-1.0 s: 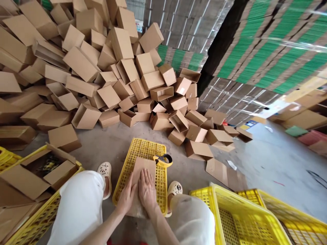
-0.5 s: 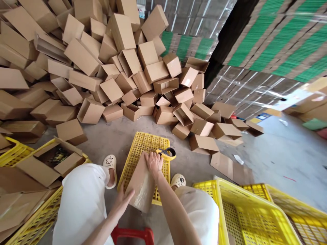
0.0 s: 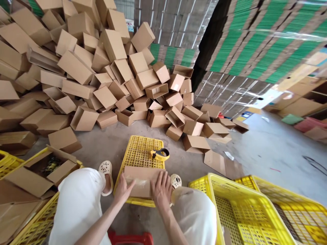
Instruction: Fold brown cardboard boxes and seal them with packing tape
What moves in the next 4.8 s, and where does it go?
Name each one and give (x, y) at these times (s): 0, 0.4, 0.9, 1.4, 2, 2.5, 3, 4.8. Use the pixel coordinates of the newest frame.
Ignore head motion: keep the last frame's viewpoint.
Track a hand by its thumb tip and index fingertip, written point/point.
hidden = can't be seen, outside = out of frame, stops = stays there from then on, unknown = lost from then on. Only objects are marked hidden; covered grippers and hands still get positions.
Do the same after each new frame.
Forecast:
left hand: (132, 179)/(123, 172) (132, 170)/(125, 168) (139, 177)/(138, 167) (141, 181)/(143, 171) (140, 181)/(142, 170) (140, 181)/(142, 170) (143, 184)/(145, 171) (153, 176)/(152, 164)
right hand: (154, 180)/(161, 172) (138, 185)/(139, 174) (156, 179)/(162, 170) (161, 179)/(165, 170) (157, 177)/(154, 177) (155, 173)/(155, 176) (153, 177)/(166, 168) unknown

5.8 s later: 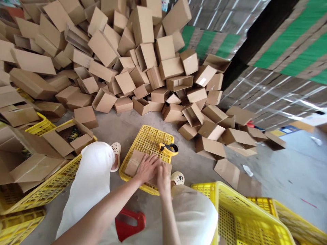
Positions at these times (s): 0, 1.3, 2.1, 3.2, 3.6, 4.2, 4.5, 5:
left hand: (159, 167)/(161, 159) (140, 174)/(141, 162) (141, 160)/(133, 150) (133, 156)/(134, 153) (133, 157)/(133, 153) (139, 159)/(133, 153) (137, 158)/(133, 153) (137, 157)/(133, 153)
right hand: (159, 167)/(160, 162) (171, 172)/(169, 172) (172, 172)/(169, 171) (135, 169)/(137, 159) (165, 177)/(169, 170) (159, 173)/(171, 170) (169, 171)/(168, 171) (152, 173)/(158, 166)

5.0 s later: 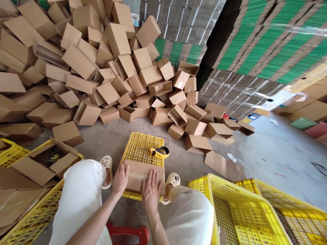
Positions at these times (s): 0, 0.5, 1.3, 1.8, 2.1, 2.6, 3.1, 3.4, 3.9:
left hand: (127, 166)/(123, 163) (127, 166)/(123, 163) (127, 167)/(124, 163) (131, 170)/(122, 161) (136, 178)/(123, 162) (131, 175)/(123, 163) unknown
right hand: (145, 180)/(150, 171) (150, 178)/(155, 170) (140, 179)/(144, 169) (161, 177)/(162, 178) (146, 180)/(166, 176) (156, 180)/(165, 175) (150, 177)/(156, 170) (150, 181)/(153, 171) (151, 179)/(155, 169)

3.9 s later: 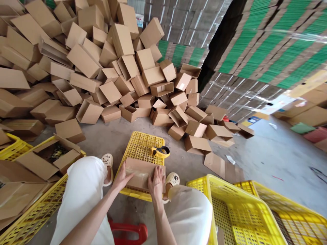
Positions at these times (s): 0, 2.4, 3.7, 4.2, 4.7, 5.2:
taped brown cardboard box: (144, 175) (143, 177) (145, 171) (160, 176) (157, 178) (155, 178)
left hand: (132, 172)/(125, 159) (130, 172)/(124, 163) (132, 167)/(132, 155) (163, 184)/(171, 178) unknown
right hand: (152, 177)/(156, 167) (161, 185)/(160, 179) (164, 182)/(157, 177) (171, 176)/(179, 168) (160, 186)/(172, 174) (160, 168)/(164, 161)

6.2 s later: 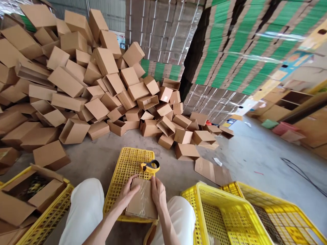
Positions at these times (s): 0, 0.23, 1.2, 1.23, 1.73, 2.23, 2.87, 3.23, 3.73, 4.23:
left hand: (139, 183)/(138, 176) (139, 183)/(138, 178) (133, 198)/(130, 182) (132, 197)/(130, 182) (135, 187)/(133, 175) (136, 186)/(134, 174) (133, 192)/(132, 178) (139, 177)/(140, 178) (139, 174)/(139, 180) (142, 178)/(140, 179)

